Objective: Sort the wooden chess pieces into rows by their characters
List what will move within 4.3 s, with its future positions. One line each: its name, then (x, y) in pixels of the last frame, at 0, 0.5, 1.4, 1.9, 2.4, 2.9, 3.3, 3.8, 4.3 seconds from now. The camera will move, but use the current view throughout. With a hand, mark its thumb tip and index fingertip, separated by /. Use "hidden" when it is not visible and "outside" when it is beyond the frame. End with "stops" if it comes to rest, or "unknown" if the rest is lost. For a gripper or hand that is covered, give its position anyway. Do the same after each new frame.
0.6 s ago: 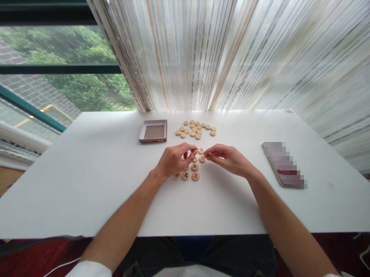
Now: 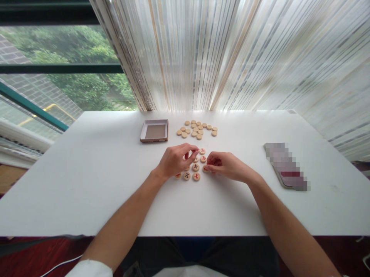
left hand: (197, 153)/(199, 151) (197, 153)/(199, 152) (196, 153)/(198, 152) (184, 141)/(187, 139) (187, 143)/(190, 141) (191, 146)/(193, 144) (199, 155)/(202, 149) stops
right hand: (207, 167)/(210, 167) (207, 168)/(210, 167) (206, 170)/(206, 168) (216, 146)/(213, 141) (213, 145)/(210, 138) (213, 145)/(211, 142) (202, 155)/(204, 149) (202, 156)/(201, 150) (203, 156)/(201, 153)

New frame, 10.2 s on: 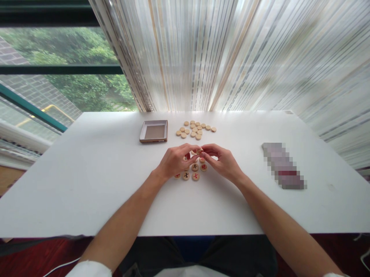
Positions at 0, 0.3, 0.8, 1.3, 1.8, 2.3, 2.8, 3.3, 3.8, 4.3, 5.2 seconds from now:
left hand: (198, 157)/(201, 150) (199, 157)/(202, 151) (199, 158)/(202, 153) (200, 158)/(202, 154) (199, 158)/(202, 153) (198, 158)/(200, 149) (199, 155)/(200, 147) (200, 154)/(199, 147) (202, 158)/(198, 150) (201, 158)/(197, 157) (199, 156)/(199, 156)

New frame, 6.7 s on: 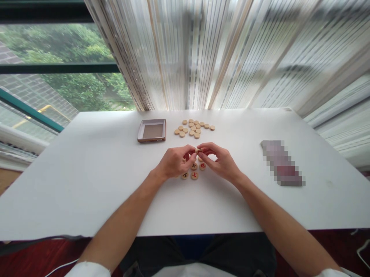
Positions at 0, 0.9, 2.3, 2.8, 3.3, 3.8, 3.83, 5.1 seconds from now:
left hand: (196, 157)/(198, 154) (197, 157)/(198, 154) (200, 156)/(193, 162) (197, 154)/(194, 162) (193, 153)/(194, 157) (194, 153)/(195, 156) (194, 153)/(195, 156) (193, 153)/(192, 158)

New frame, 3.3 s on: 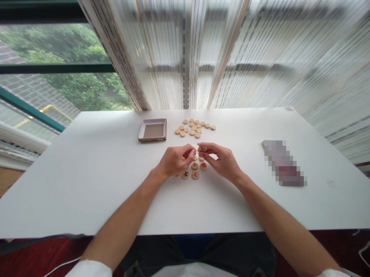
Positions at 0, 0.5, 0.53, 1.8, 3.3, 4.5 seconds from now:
round wooden chess piece with red character: (203, 149) (203, 149) (203, 149) (202, 153) (208, 147) (214, 169)
right hand: (202, 154)/(198, 146) (202, 154)/(198, 147) (202, 154)/(198, 148) (201, 155)/(200, 153) (208, 147)/(204, 141) (214, 170)/(215, 170)

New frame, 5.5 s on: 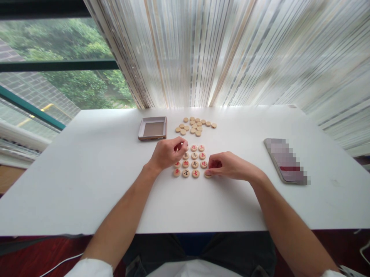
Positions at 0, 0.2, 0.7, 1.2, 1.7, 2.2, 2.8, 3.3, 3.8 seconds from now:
left hand: (185, 143)/(185, 148) (185, 143)/(184, 147) (185, 144)/(184, 148) (198, 167)/(185, 161) (199, 172)/(185, 162) (198, 170)/(185, 163) (196, 168)/(184, 162) (191, 173)/(180, 162) (193, 166)/(179, 161)

